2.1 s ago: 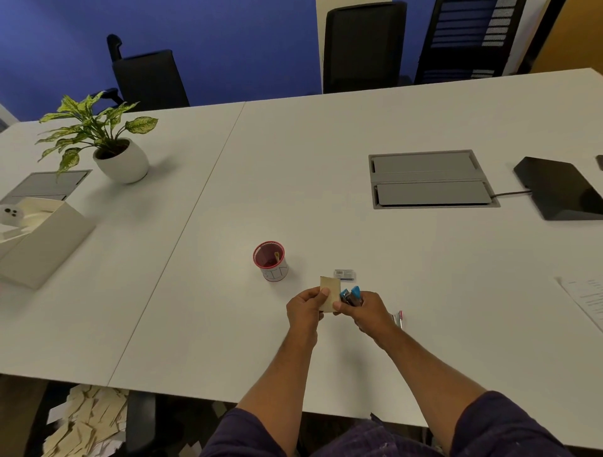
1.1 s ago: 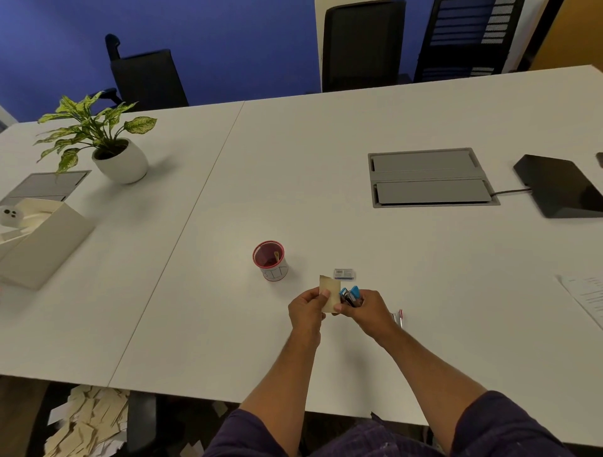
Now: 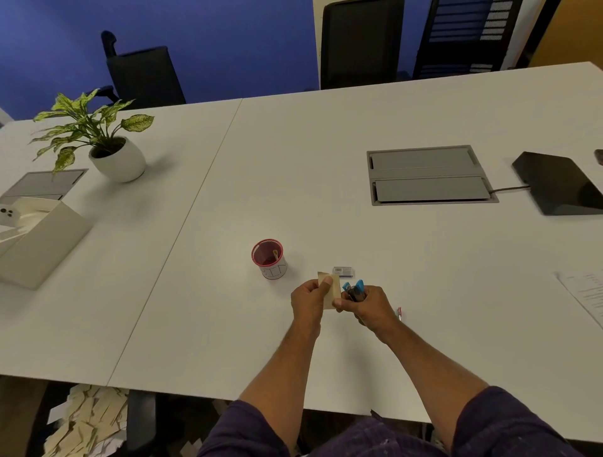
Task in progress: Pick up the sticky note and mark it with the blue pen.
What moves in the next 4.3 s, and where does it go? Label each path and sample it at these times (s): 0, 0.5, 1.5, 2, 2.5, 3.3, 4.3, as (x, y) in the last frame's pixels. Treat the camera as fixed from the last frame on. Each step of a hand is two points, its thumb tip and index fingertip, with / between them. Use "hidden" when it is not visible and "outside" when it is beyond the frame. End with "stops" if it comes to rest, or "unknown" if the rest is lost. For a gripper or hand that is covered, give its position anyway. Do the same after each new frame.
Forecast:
beige sticky note: (331, 289) (327, 295) (331, 290) (327, 277) (337, 279) (341, 283) (337, 279)
blue stapler: (355, 291) (350, 298) (368, 294) (349, 303) (348, 301) (348, 304) (341, 304)
left hand: (331, 280)/(331, 284) (333, 280)/(329, 284) (326, 297)/(324, 296) (325, 286)/(322, 286) (335, 287)/(330, 288) (333, 286)/(331, 293) (343, 280)/(339, 288)
right hand: (335, 300)/(342, 299) (332, 306)/(337, 314) (358, 279)/(352, 297) (344, 282)/(334, 295) (338, 290)/(338, 294) (339, 291)/(340, 294) (337, 293)/(335, 297)

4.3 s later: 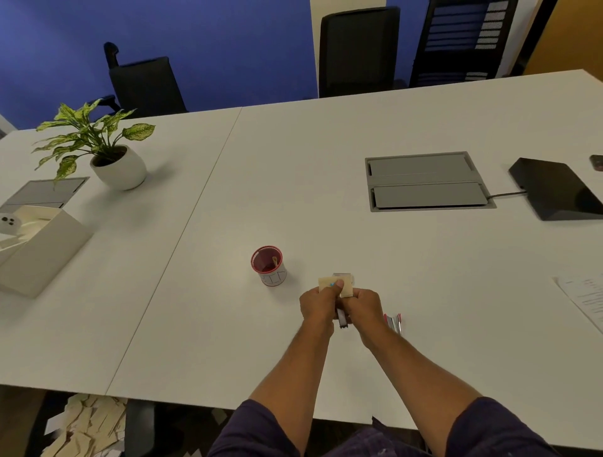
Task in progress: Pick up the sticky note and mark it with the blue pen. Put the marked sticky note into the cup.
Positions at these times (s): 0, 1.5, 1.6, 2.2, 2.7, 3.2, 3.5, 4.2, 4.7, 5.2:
beige sticky note: (336, 285) (334, 307) (335, 305) (339, 296) (338, 293) (321, 293) (295, 268) (268, 251) (266, 259) (265, 261)
blue stapler: (340, 311) (359, 300) (362, 300) (368, 298) (372, 296) (352, 295) (318, 264) (281, 243) (276, 250) (277, 252)
left hand: (342, 286)/(338, 294) (339, 300)/(345, 304) (333, 290)/(343, 299) (333, 299)/(332, 298) (326, 299)/(328, 296) (310, 298)/(311, 297) (292, 278)/(280, 275) (271, 260)/(270, 258) (271, 269)/(268, 267) (271, 269)/(268, 267)
right hand: (336, 300)/(334, 303) (336, 304)/(345, 308) (338, 301)/(349, 306) (344, 299)/(352, 303) (351, 294)/(354, 299) (332, 299)/(337, 301) (302, 273)/(313, 276) (271, 253)/(281, 254) (270, 256)/(279, 255) (264, 257)/(280, 253)

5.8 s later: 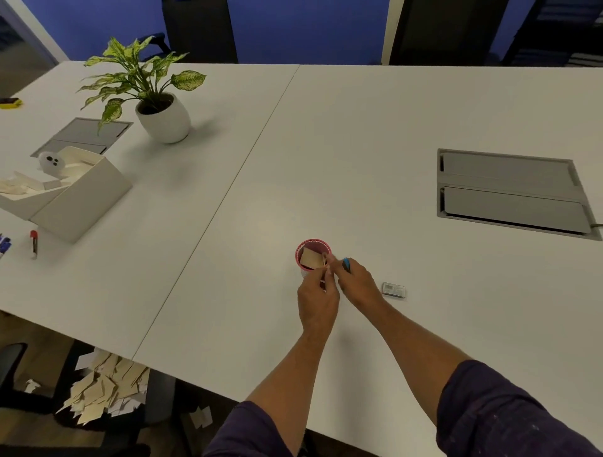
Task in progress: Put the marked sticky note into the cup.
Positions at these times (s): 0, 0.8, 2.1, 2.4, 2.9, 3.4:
blue stapler: (347, 266) (390, 349) (368, 338) (368, 337) (364, 361) hidden
red and silver stapler: (466, 367) (466, 367) (426, 367) stops
left hand: (328, 272)/(332, 272) (394, 335)/(396, 345) (368, 344)/(363, 328) (371, 346)/(364, 323) (386, 327)/(372, 292) (400, 323)/(392, 290)
right hand: (332, 256)/(336, 276) (385, 335)/(392, 335) (420, 344)/(432, 355) (417, 343)/(433, 356) (413, 319)/(422, 303) (413, 307)/(413, 304)

